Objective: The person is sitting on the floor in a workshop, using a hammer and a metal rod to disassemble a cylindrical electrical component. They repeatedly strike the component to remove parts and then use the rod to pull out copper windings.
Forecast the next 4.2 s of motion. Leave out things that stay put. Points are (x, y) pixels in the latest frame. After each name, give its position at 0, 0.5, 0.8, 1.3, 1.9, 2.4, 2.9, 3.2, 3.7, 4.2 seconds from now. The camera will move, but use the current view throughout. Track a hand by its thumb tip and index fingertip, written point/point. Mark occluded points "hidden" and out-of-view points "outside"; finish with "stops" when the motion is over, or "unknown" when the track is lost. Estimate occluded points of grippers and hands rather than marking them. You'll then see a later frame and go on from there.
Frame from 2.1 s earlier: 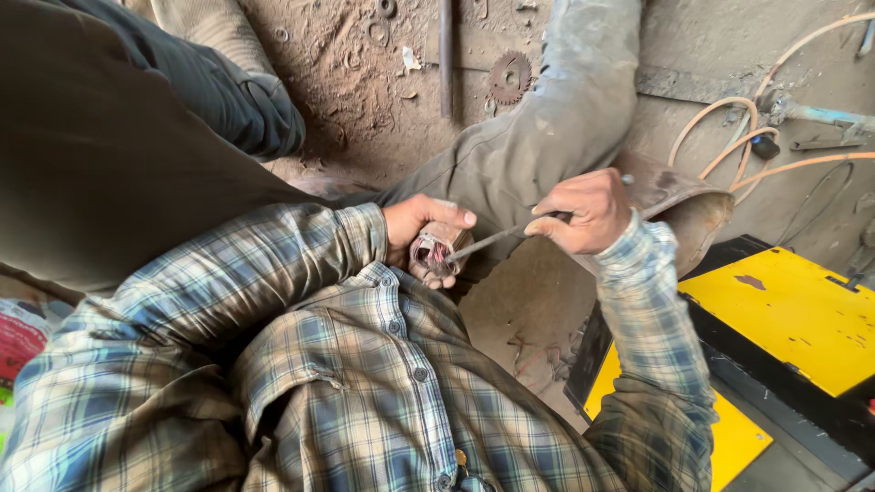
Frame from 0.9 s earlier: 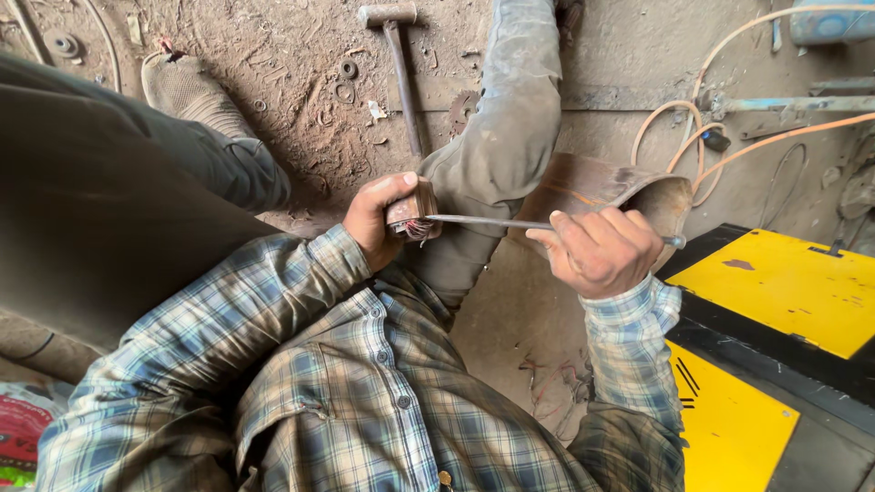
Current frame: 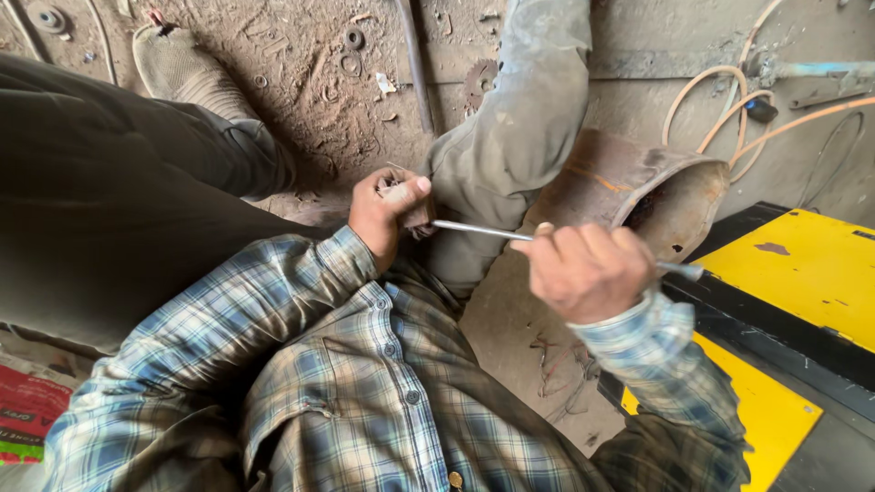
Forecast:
cylindrical motor stator with copper windings: (413, 208) (416, 223) (422, 256) (423, 269) (441, 253) (431, 243) (428, 206) (445, 205) (448, 220) (449, 209)
long thin metal rod: (554, 243) (550, 221) (543, 222) (525, 241) (522, 253) (522, 230) (504, 206) (511, 204) (511, 224) (530, 233)
left hand: (423, 182)/(422, 186) (421, 195)/(421, 216) (434, 222)/(430, 249) (447, 232)/(443, 255) (459, 216)/(443, 235) (452, 221)/(450, 223) (397, 156)/(421, 122) (439, 262)/(460, 150) (445, 251)/(447, 192) (459, 255)/(462, 187)
right hand: (524, 236)/(553, 240) (520, 225)/(564, 238) (525, 231)/(554, 222) (515, 246)/(532, 233) (509, 255)/(527, 246) (509, 242)/(530, 226) (507, 209)/(520, 206) (516, 205)/(523, 209) (514, 225)/(522, 228) (525, 239)/(537, 235)

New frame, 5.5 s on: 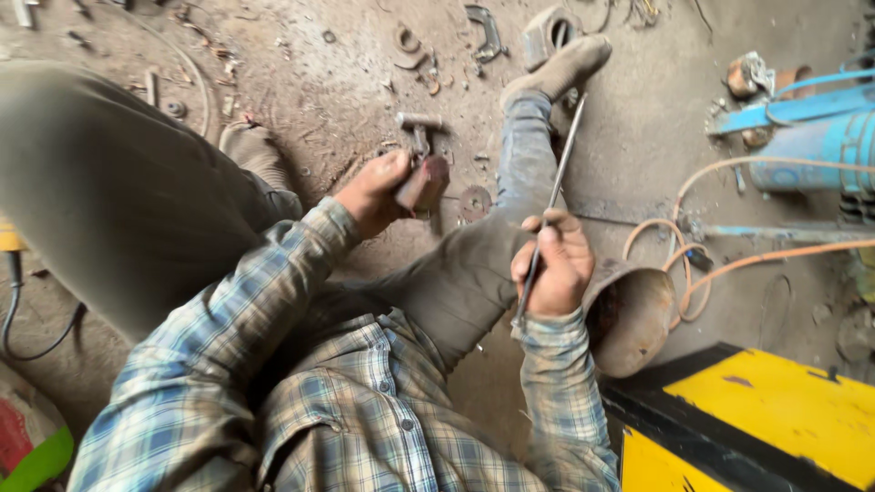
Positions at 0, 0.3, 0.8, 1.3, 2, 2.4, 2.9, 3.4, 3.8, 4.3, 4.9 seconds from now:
cylindrical motor stator with copper windings: (424, 184) (369, 147) (318, 116) (333, 113) stops
long thin metal rod: (551, 212) (590, 146) (499, 69) (484, 84) (459, 98) (432, 57) (399, 86) (393, 98) (401, 134) (395, 149) (425, 119)
metal hammer with cylindrical head: (422, 141) (422, 141) (422, 141) (422, 141) (428, 143) (431, 144) (422, 159) (459, 122) (485, 180) (435, 177) (466, 191)
left hand: (402, 159)/(426, 168) (376, 117)/(378, 138) (328, 107)/(319, 102) (275, 99)/(276, 89) (468, 88)/(467, 83) (428, 66)/(423, 62) (389, 78)/(400, 84) (384, 90)/(398, 96) (391, 123)/(369, 133) (379, 145)/(374, 135) (438, 140)/(431, 134)
right hand: (549, 232)/(549, 213) (564, 133)/(568, 124) (474, 64)/(471, 71) (461, 81)/(458, 85) (423, 110)/(433, 117) (434, 168)/(451, 155) (418, 179)/(431, 164) (451, 130)/(458, 127) (465, 175)/(481, 160) (416, 178)/(425, 168) (442, 180)/(456, 168)

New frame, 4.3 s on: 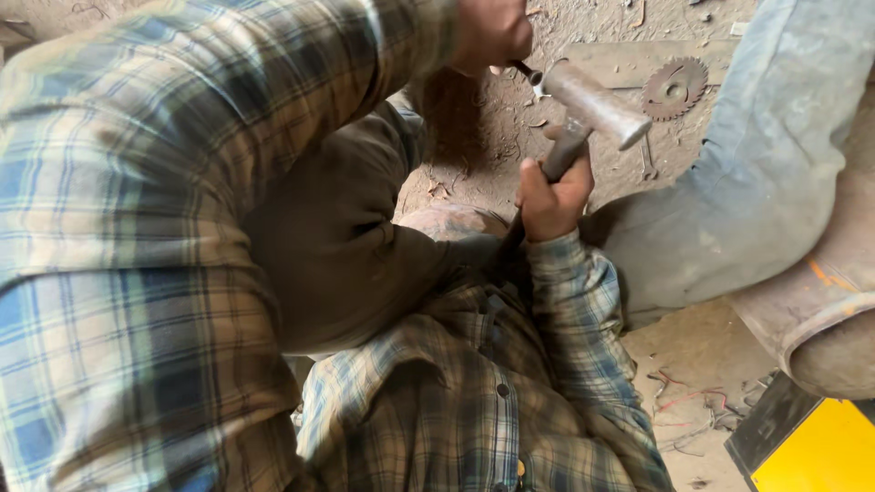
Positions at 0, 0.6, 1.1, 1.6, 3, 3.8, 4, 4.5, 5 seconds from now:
long thin metal rod: (520, 67) (565, 39) (533, 52) (531, 51) (515, 43) (500, 3) outside outside (468, 1)
metal hammer with cylindrical head: (566, 148) (607, 187) (596, 184) (592, 184) (549, 142) (542, 109) (615, 131) (628, 165) (600, 157)
left hand: (496, 65)/(490, 47) (582, 80)/(573, 65) (541, 73)/(536, 60) (524, 63)/(519, 54) (501, 45)/(513, 34) (492, 16)/(497, 15) outside outside outside
right hand: (534, 161)/(550, 140) (570, 174)/(599, 146) (563, 172)/(588, 147) (559, 171)/(583, 146) (555, 150)/(561, 147) (551, 119)/(552, 99) (628, 140)/(612, 113) (651, 129)/(635, 108) (608, 121)/(609, 90)

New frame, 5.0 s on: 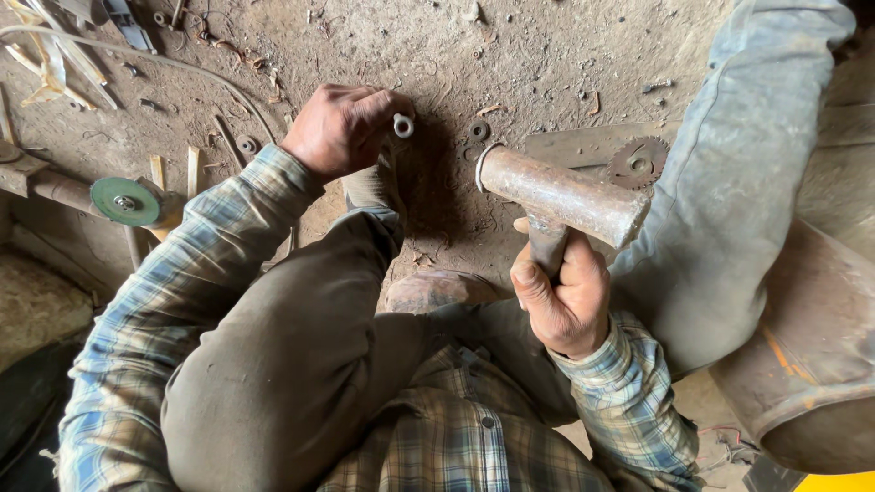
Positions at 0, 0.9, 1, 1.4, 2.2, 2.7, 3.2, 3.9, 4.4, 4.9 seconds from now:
long thin metal rod: (401, 124) (422, 125) (409, 105) (389, 97) (393, 74) (372, 56) (351, 55) (415, 98) (347, 55) (409, 116)
metal hammer with cylindrical head: (548, 243) (546, 268) (484, 182) (534, 189) (529, 206) (560, 132) (476, 64) (467, 99) (552, 162) (531, 97)
left hand: (384, 114)/(404, 104) (402, 113)/(413, 105) (398, 113)/(403, 94) (404, 116)/(411, 102) (399, 90)/(403, 87) (386, 70)/(387, 71) (368, 59)/(376, 64) (414, 114)/(406, 111) (367, 72)/(375, 70) (431, 121)/(421, 117)
right hand: (517, 262)/(522, 221) (506, 251)/(513, 217) (474, 212)/(484, 199) (521, 211)/(514, 191) (506, 222)/(508, 186) (501, 170)/(518, 168) (413, 99)/outside (418, 146)/(411, 63) (493, 200)/(531, 137) (490, 142)/(497, 99)

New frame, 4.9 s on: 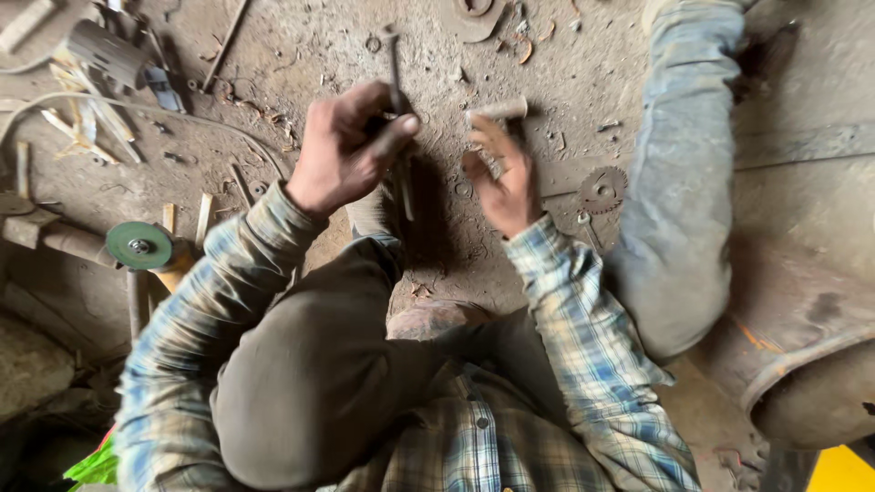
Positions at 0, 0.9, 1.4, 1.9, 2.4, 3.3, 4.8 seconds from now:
cylindrical motor stator with copper windings: (399, 155) (416, 172) (485, 234) (481, 465) outside (492, 435) (489, 366)
long thin metal rod: (401, 116) (834, 194) (779, 245) (635, 446) (621, 463) (608, 477) (565, 405)
metal hammer with cylindrical head: (500, 130) (518, 179) stops
left hand: (420, 119)/(411, 118) (408, 176)/(424, 133) (486, 257)/(469, 196) (477, 465)/(489, 397) (472, 468)/(484, 436) (506, 410)/(488, 381) (503, 352)/(480, 321)
right hand: (468, 151)/(472, 114) (796, 214)/(766, 211) (726, 297)/(779, 241) (660, 457)/(658, 451) (635, 466)/(633, 465) outside/(627, 488) (569, 406)/(566, 400)

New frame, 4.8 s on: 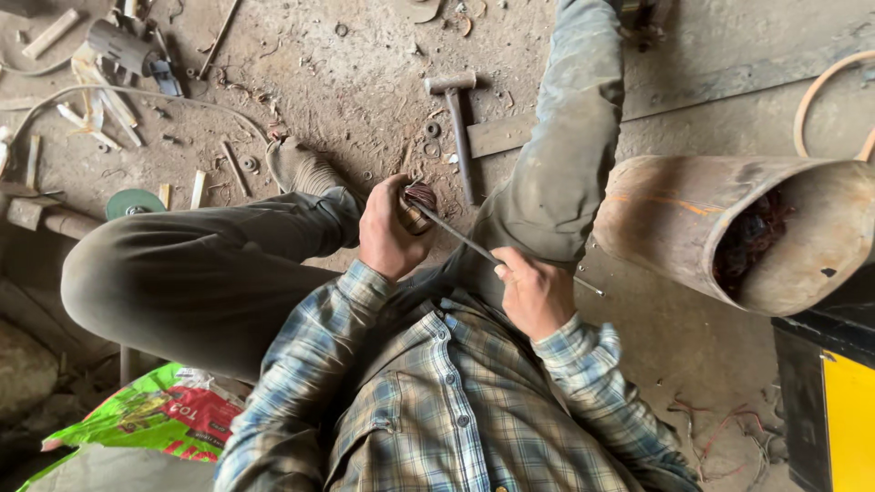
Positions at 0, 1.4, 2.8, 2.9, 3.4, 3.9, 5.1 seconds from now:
cylindrical motor stator with copper windings: (416, 208) (429, 246) (443, 273) (428, 271) (358, 270) (316, 255) (446, 194)
long thin metal rod: (498, 261) (540, 263) (482, 259) (473, 259) (476, 253) (415, 230) (484, 75)
left hand: (435, 219)/(406, 171) (444, 286)/(440, 219) (454, 320)/(444, 247) (439, 307)/(431, 238) (382, 320)/(365, 245) (349, 299)/(307, 212) (434, 199)/(423, 128)
right hand: (503, 264)/(497, 253) (546, 265)/(544, 254) (483, 270)/(483, 261) (484, 266)/(479, 255) (486, 275)/(474, 251) (438, 257)/(434, 264) (444, 198)/(459, 153)

